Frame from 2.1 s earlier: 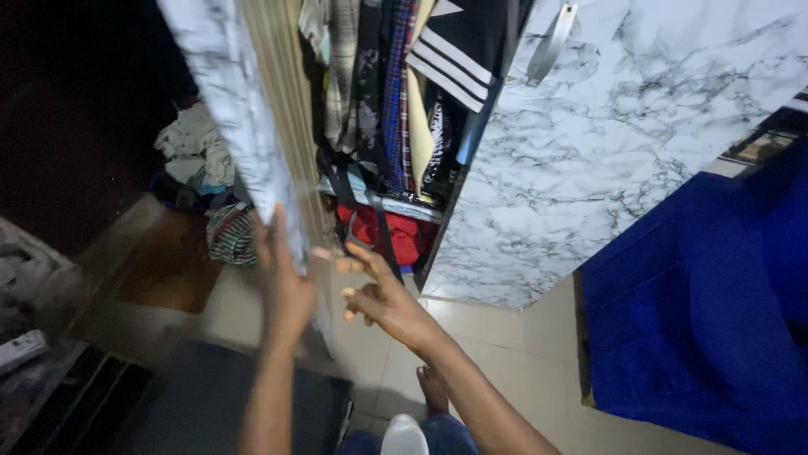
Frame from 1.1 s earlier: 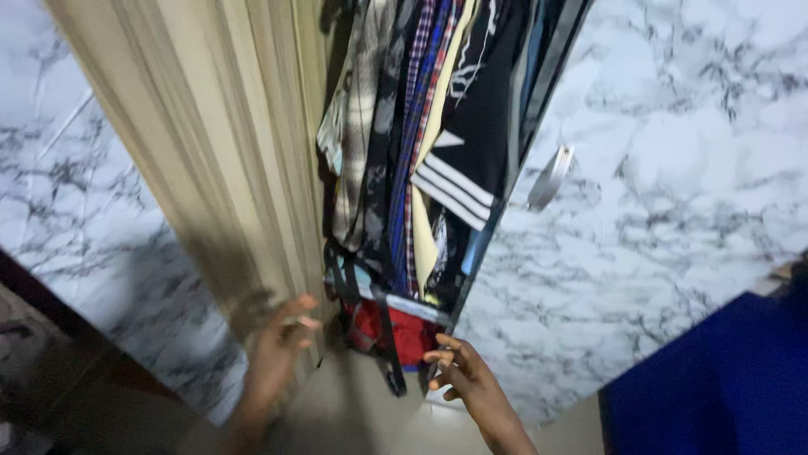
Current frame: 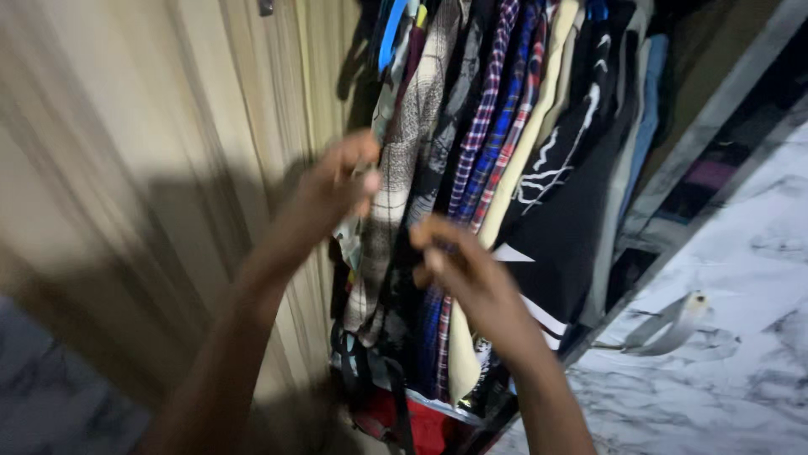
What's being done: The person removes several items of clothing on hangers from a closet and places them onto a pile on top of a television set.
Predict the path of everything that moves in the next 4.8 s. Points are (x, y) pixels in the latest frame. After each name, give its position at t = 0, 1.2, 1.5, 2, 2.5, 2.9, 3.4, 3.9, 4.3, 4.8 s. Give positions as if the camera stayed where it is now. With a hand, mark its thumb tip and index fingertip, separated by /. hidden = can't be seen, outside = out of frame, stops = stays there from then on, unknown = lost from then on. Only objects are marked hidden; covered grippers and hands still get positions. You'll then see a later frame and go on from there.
bunch of dark green hangers: hidden (334, 31) (339, 156) outside outside outside outside outside stops
empty blue hanger: (391, 32) outside (379, 54) (388, 373) outside outside outside outside outside outside
left hand: (377, 177)/(370, 138) (342, 63)/(348, 56) (345, 205)/(350, 206) outside outside outside outside outside outside outside/(368, 425)
right hand: (433, 262)/(427, 223) outside (382, 106)/(386, 88) outside/(391, 453) outside outside outside outside outside outside

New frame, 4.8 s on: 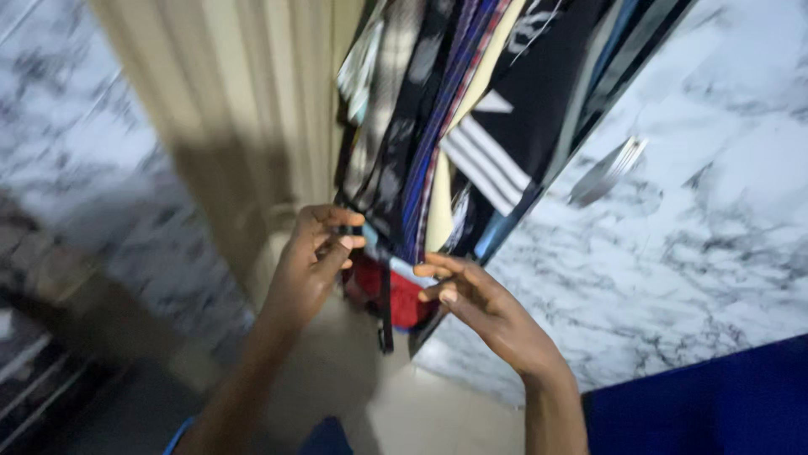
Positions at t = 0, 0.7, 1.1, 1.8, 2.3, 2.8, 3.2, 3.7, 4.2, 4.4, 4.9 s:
white patterned shirt on hanger: (360, 70) (360, 70) (364, 70) (368, 71) (361, 4) (352, 7) (325, 71) (291, 243) (206, 450) outside outside
maroon and yellow jersey on hanger: outside outside outside (394, 8) outside outside (385, 23) (395, 191) outside outside outside
left hand: (341, 232)/(351, 220) outside outside outside outside outside (326, 91)/(325, 27) (288, 281)/(268, 227) outside/(207, 452) outside outside
right hand: (443, 294)/(427, 261) outside outside outside outside outside (405, 22)/outside (423, 248)/(444, 162) outside outside outside

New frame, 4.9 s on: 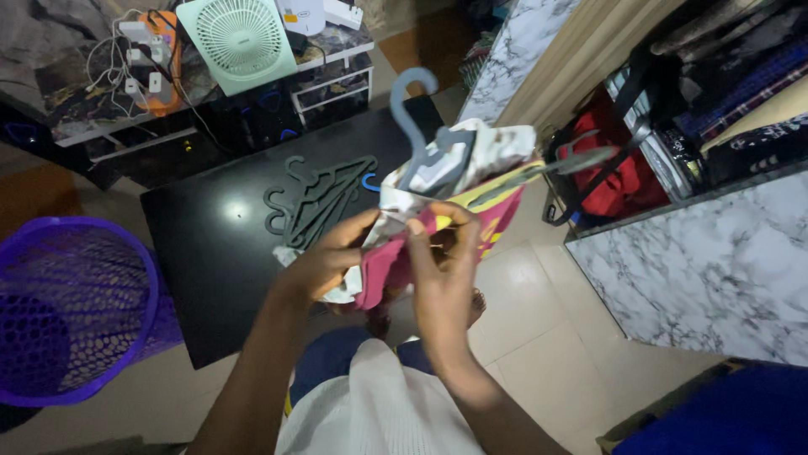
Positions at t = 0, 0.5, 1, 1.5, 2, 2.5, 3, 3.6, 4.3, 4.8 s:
white patterned shirt on hanger: (410, 190) (302, 250) (261, 237) stops
maroon and yellow jersey on hanger: (423, 246) (397, 205) (382, 195) stops
left hand: (386, 250)/(405, 215) (329, 175)/(327, 149) (435, 170)/(441, 150) (681, 138)/(700, 101) outside outside outside outside outside outside
right hand: (414, 224)/(433, 205) (323, 173)/(341, 138) (453, 211)/(449, 185) (747, 184)/(744, 159) outside outside outside outside outside outside

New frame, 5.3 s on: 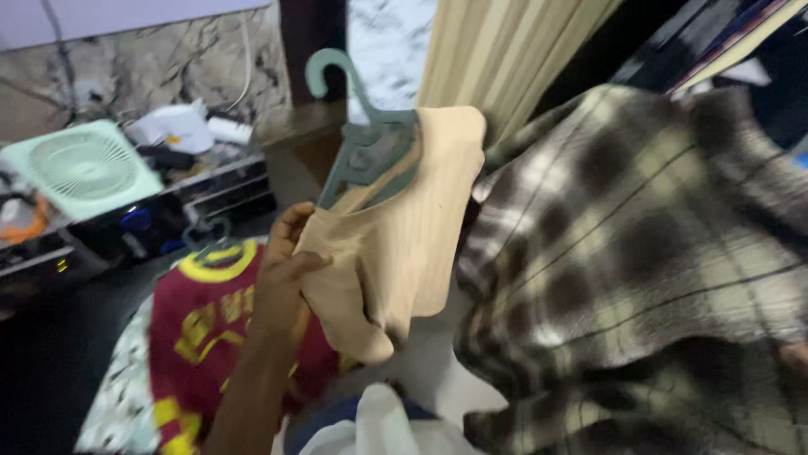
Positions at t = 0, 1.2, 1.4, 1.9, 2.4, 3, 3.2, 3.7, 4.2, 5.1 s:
beige shirt on hanger: (391, 234) (139, 426) hidden hidden hidden hidden hidden hidden hidden hidden
brown plaid flannel shirt on hanger: (631, 278) (232, 330) (221, 320) stops
black and grey mottled shirt on hanger: (642, 56) (642, 56) (642, 56) (642, 56) (642, 56) (642, 56) (642, 56) (605, 76) (574, 15) (528, 189)
purple checked shirt on hanger: (711, 26) (711, 26) (711, 26) (711, 26) (711, 26) (711, 26) (711, 26) (665, 45) outside (691, 236)
left hand: (323, 259)/(311, 205) (96, 365)/(89, 344) (178, 356)/(182, 332) (391, 410)/(413, 398) (580, 314)/(581, 303) (700, 139)/(704, 121) (745, 8)/outside outside outside (519, 213)/(532, 130)
right hand: (709, 320)/(743, 276) (109, 328)/(109, 282) (166, 340)/(170, 315) (407, 375)/(380, 337) (597, 281)/(538, 273) (769, 66)/(732, 44) outside outside outside outside

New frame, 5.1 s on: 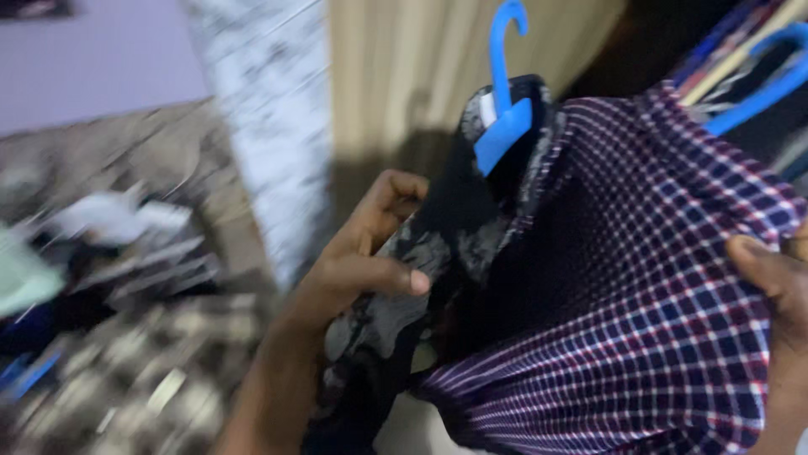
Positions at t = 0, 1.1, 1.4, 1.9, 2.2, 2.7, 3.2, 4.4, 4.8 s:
black and grey mottled shirt on hanger: (436, 253) (152, 387) outside stops
purple checked shirt on hanger: (644, 278) (286, 440) outside (148, 386) (146, 416) stops
blue plaid shirt on hanger: (548, 178) (548, 178) (548, 178) (548, 178) (548, 178) (548, 178) (548, 178) (539, 145) (554, 85)
red plaid shirt on hanger: (604, 36) (604, 36) (604, 36) (604, 36) (604, 36) (604, 36) (604, 36) (568, 123) (579, 70)
left hand: (415, 281)/(434, 195) (77, 357)/(71, 311) (65, 407)/(57, 371) outside outside (184, 414)/(203, 377) (399, 328)/(418, 303) outside outside
right hand: (734, 245)/(752, 202) (271, 439)/(296, 430) outside/(133, 444) (67, 254)/(92, 215) (79, 317)/(93, 298) (324, 317)/(333, 272) (682, 346)/(680, 289) outside outside

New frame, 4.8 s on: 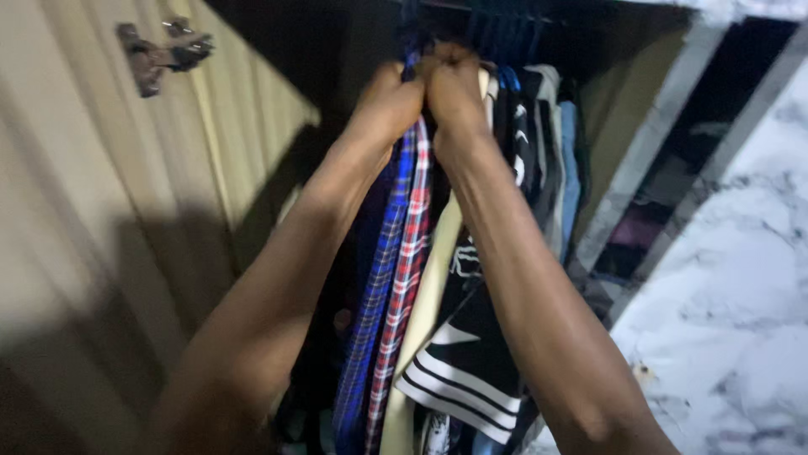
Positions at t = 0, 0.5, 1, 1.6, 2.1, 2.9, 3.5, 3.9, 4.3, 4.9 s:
blue plaid shirt on hanger: (385, 253) (384, 332) outside outside outside stops
red plaid shirt on hanger: (408, 259) (423, 322) outside outside outside outside outside outside stops
left hand: (422, 80)/(425, 80) (443, 284)/(416, 223) outside unknown
right hand: (420, 63)/(427, 52) (432, 193)/(423, 204) outside outside unknown

